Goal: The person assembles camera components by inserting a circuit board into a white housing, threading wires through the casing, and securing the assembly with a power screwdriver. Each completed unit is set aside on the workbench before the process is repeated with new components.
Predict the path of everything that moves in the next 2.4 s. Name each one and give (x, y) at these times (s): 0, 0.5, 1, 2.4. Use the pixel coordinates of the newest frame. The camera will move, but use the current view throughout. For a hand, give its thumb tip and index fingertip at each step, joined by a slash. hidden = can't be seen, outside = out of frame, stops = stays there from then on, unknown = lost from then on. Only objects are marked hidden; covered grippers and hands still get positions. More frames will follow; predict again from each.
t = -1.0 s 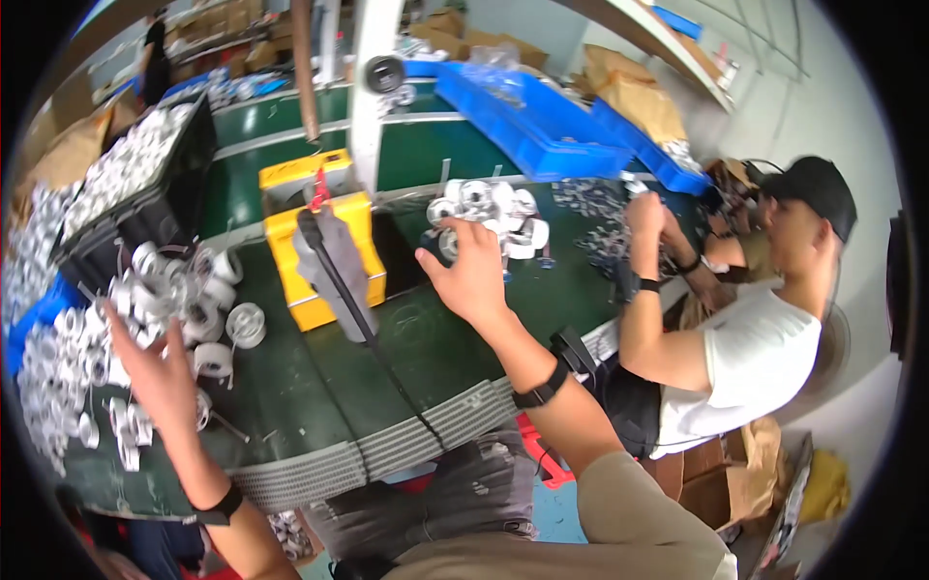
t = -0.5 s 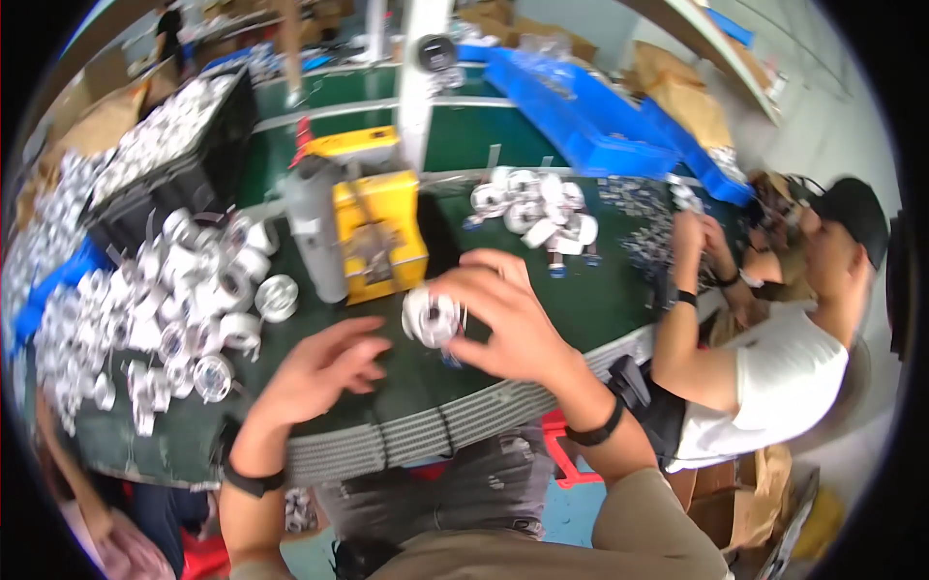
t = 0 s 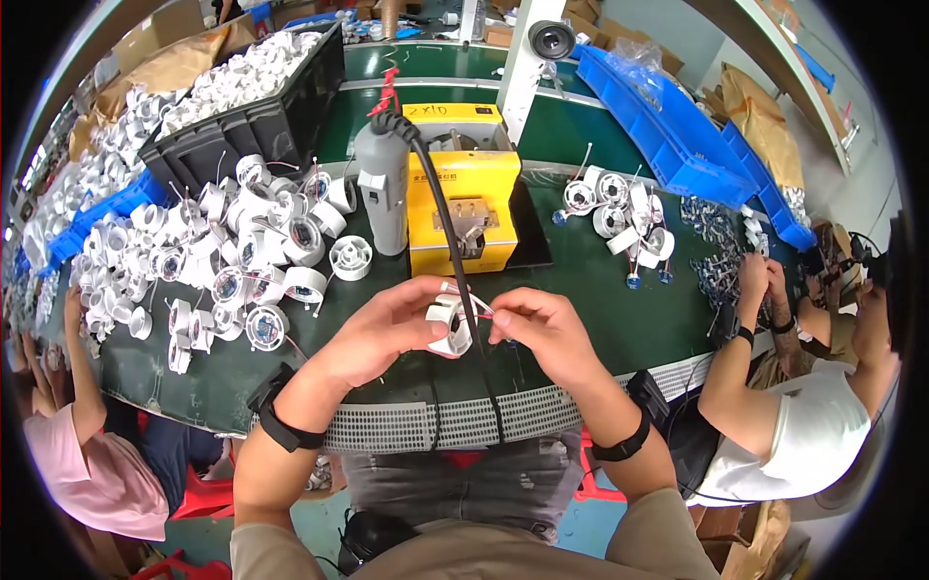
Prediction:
white round camera housing with wired circuit board: (450, 325) (453, 324) (451, 329) (456, 302)
left hand: (443, 327)/(462, 290) (438, 298)/(469, 291) (442, 296)/(470, 305) (436, 296)/(457, 266)
right hand: (495, 324)/(484, 309) (494, 332)/(491, 343) (473, 350)/(482, 348) (502, 330)/(499, 313)

